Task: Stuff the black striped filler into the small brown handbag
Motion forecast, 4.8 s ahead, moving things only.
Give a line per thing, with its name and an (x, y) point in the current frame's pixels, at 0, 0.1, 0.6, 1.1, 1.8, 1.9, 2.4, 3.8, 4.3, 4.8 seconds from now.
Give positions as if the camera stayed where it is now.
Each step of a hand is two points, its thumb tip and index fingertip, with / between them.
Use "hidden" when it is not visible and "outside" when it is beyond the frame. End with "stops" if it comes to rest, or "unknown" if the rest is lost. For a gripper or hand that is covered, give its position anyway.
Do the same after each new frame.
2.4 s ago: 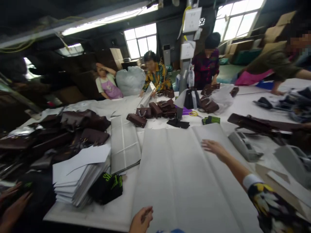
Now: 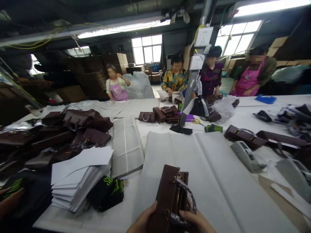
small brown handbag: (171, 199) (173, 208) (171, 213) (165, 223) (179, 218) (180, 220) (180, 220) (173, 221) (174, 223) (176, 231)
right hand: (183, 212)/(175, 193) (181, 217)/(176, 200) (172, 232)/(171, 213) outside/(168, 216) (190, 229)/(182, 225) (191, 228)/(181, 223) (192, 227)/(183, 225) (183, 222)/(168, 207) (178, 225)/(177, 227) outside

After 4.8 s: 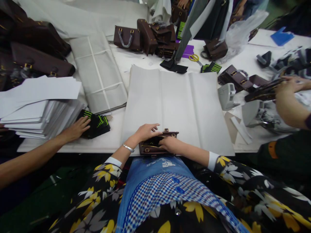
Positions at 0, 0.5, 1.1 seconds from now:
left hand: (161, 134)/(161, 126) (163, 136)/(161, 128) (161, 140)/(163, 132)
right hand: (161, 147)/(160, 148) (165, 148)/(157, 146) (182, 133)/(181, 129)

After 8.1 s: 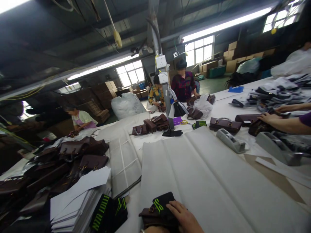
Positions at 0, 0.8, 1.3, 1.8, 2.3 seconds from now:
small brown handbag: (156, 220) (159, 220) (166, 212) (163, 216) (163, 220)
black filler with green stripes: (164, 205) (165, 205) (167, 197) (163, 198) (164, 202)
right hand: (186, 230)/(167, 205) (186, 225)/(168, 202) (182, 213)/(168, 194) (169, 212)/(165, 194) (167, 211)/(164, 197)

